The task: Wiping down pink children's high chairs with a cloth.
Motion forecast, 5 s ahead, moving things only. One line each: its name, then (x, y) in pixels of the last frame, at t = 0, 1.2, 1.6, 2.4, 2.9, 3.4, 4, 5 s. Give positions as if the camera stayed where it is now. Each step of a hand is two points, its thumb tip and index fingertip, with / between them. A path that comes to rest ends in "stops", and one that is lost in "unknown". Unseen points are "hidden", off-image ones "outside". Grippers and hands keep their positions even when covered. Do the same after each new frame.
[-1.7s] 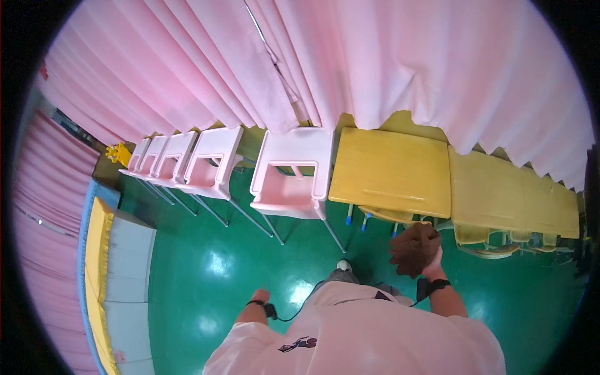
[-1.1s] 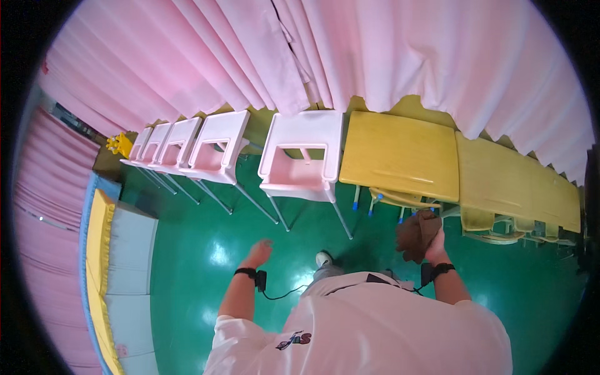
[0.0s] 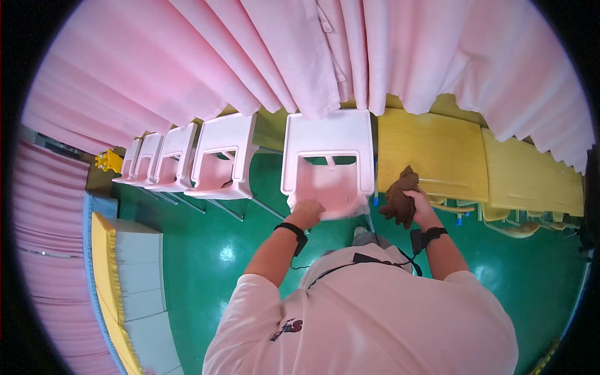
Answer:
brown cloth: (399, 198) (367, 203) (366, 201) (364, 177) (360, 158) (361, 200) (360, 182) (364, 159)
left hand: (317, 221)/(322, 212) (326, 248)/(329, 234) stops
right hand: (406, 192)/(402, 183) (372, 212)/(364, 201) (371, 210)/(362, 197) (369, 179)/(363, 169) (365, 161)/(360, 153) (368, 208)/(361, 195) (364, 188)/(363, 178) (367, 170)/(365, 154)

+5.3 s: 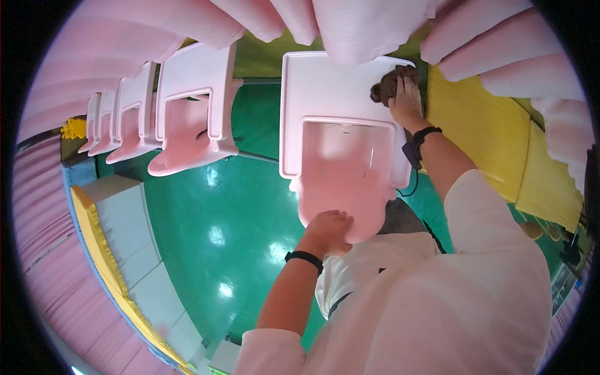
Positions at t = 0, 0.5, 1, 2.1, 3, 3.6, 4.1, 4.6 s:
brown cloth: (392, 85) (393, 66) (327, 68) (329, 90) (349, 82) (406, 104) (406, 82) (345, 91)
right hand: (392, 98)/(400, 77) (395, 68)/(404, 57) (299, 75)/(296, 59) (302, 114)/(298, 96) (319, 94)/(323, 80) (387, 107)/(399, 89) (385, 69)/(404, 61) (321, 110)/(320, 95)

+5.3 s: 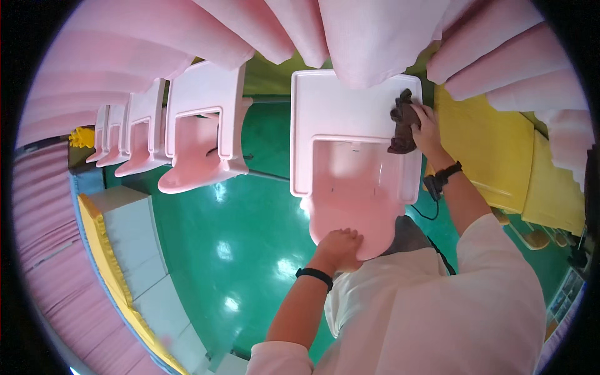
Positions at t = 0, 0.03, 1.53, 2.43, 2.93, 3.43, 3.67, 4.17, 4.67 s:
brown cloth: (405, 123) (407, 124) (313, 87) (295, 194) (310, 112) (299, 184) (301, 134) (296, 184) (302, 160)
right hand: (409, 118)/(415, 100) (411, 123)/(415, 103) (317, 90)/(308, 73) (304, 202)/(300, 191) (313, 116)/(312, 104) (304, 180)/(300, 173) (306, 135)/(302, 122) (298, 178)/(296, 173) (309, 158)/(305, 151)

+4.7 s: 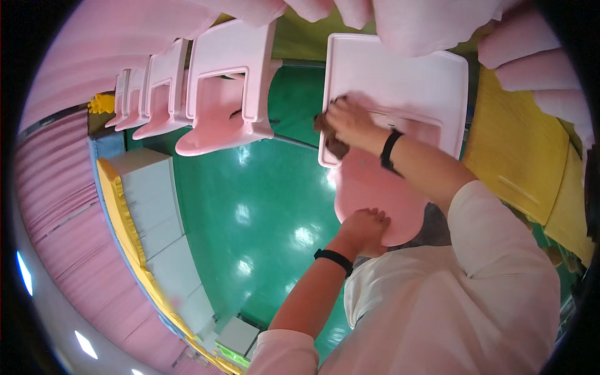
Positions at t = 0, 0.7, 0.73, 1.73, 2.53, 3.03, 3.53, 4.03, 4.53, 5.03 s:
brown cloth: (331, 129) (323, 165) (324, 164) (415, 115) (434, 125) (441, 144) (442, 127) (440, 151) (447, 70) (438, 77)
right hand: (338, 128)/(335, 121) (331, 166)/(326, 156) (332, 168)/(326, 158) (415, 127)/(418, 109) (435, 137)/(440, 119) (450, 154)/(446, 133) (451, 134)/(444, 117) (447, 170)/(444, 142) (459, 79)/(450, 56) (490, 71)/(495, 59)

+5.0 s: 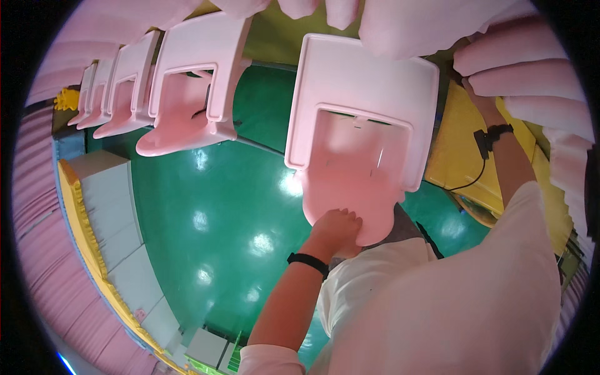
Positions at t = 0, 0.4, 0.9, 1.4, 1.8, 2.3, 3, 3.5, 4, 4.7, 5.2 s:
brown cloth: (410, 82) (402, 87) (421, 72) (429, 71) (429, 72) (451, 78) (427, 67) (368, 46) (346, 37) (361, 63) (429, 127)
right hand: (462, 79)/(468, 69) (410, 86)/(423, 80) (423, 63)/(434, 56) (434, 58)/(437, 51) (439, 65)/(435, 54) (459, 78)/(462, 65) (431, 77)/(434, 61) (371, 53)/(369, 39) (320, 41)/(315, 35) (368, 41)/(376, 32) (450, 109)/(434, 102)

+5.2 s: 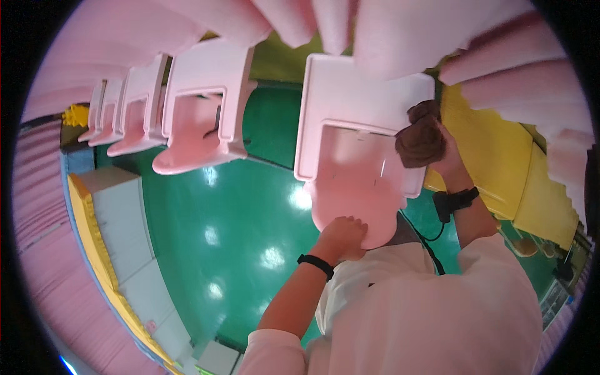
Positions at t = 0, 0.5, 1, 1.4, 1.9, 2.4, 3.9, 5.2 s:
brown cloth: (420, 138) (473, 176) (463, 189) (364, 192) (253, 179) (236, 128) (242, 105) (250, 49)
left hand: (358, 249)/(358, 234) (348, 223)/(348, 210) (338, 215)/(345, 196) (239, 213)/(241, 200) (179, 185)/(174, 170) (189, 176)/(194, 164) (185, 184)/(191, 170) (183, 182)/(191, 169)
right hand: (438, 120)/(423, 114) (493, 166)/(482, 158) (482, 177)/(469, 169) (384, 170)/(367, 166) (260, 150)/(253, 148) (236, 134)/(240, 112) (251, 108)/(244, 100) (257, 53)/(254, 42)

